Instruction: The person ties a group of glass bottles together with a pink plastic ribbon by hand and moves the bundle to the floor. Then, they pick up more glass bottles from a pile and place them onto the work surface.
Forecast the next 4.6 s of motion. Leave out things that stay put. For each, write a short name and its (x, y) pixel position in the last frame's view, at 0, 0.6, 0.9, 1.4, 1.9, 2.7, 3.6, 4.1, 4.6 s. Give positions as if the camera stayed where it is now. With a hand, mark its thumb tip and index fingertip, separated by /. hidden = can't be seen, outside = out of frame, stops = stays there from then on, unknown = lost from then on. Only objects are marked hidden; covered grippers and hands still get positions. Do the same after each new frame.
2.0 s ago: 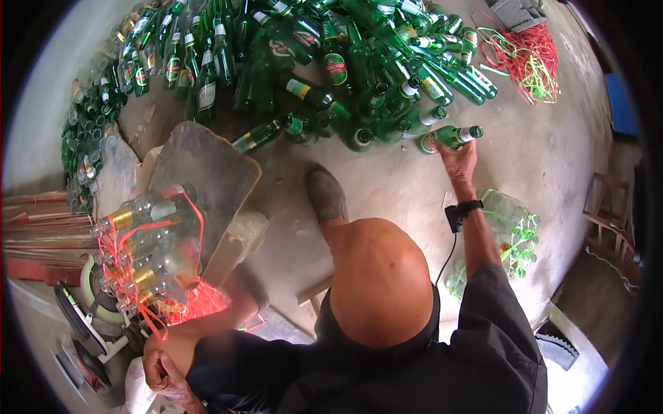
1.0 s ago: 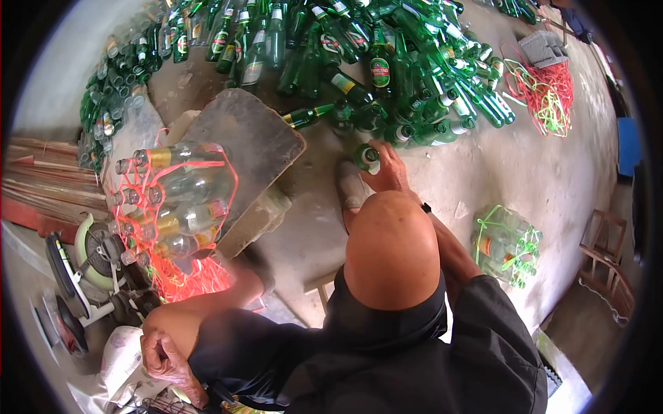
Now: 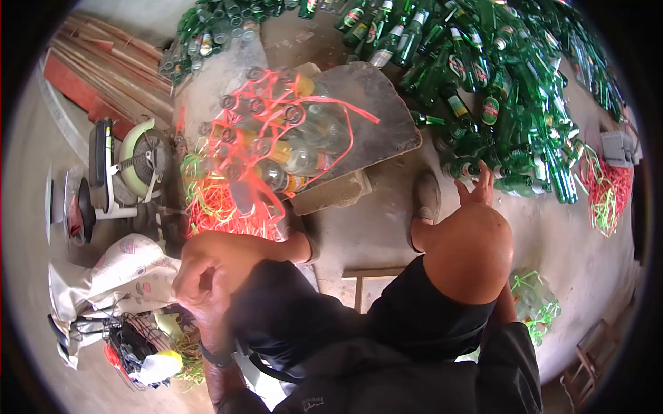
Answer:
left hand: (222, 261)/(212, 260) (221, 278)/(207, 274) (218, 283)/(205, 279) (216, 295)/(199, 290) (216, 300)/(197, 294) (214, 304)/(196, 296) (214, 308)/(201, 296) stops
right hand: (458, 182)/(481, 160) (493, 119)/(488, 92) (265, 117)/(209, 101) (272, 127)/(216, 131) (278, 129)/(211, 142) (276, 117)/(220, 130) (271, 119)/(209, 142) (256, 120)/(213, 149) (261, 117)/(219, 151)

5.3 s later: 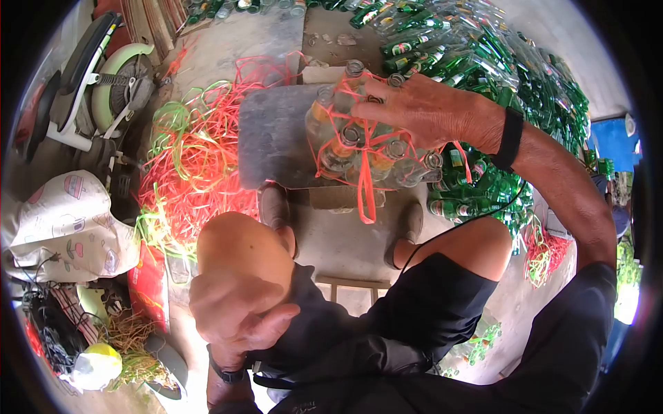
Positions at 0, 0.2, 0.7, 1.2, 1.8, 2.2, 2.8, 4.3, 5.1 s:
bundle of clear glass bottles tied with pink ribbon: (371, 132) (393, 140) (492, 161) (572, 233) (546, 277) (529, 282) (519, 288) (502, 311) (519, 315)
left hand: (302, 307)/(268, 288) (302, 301)/(270, 287) (309, 273)/(296, 268) (316, 254)/(309, 252) (327, 235)/(316, 233) (313, 216)/(305, 215) (337, 202)/(326, 208) (368, 196)/(359, 201) (324, 195)/(314, 197)
right hand: (412, 127)/(363, 114) (428, 140)/(378, 111) (521, 168)/(502, 125) (590, 253)/(594, 200) (565, 285)/(577, 252) (541, 291)/(553, 265) (529, 297)/(540, 280) (508, 322)/(520, 314) (508, 325)/(515, 318)

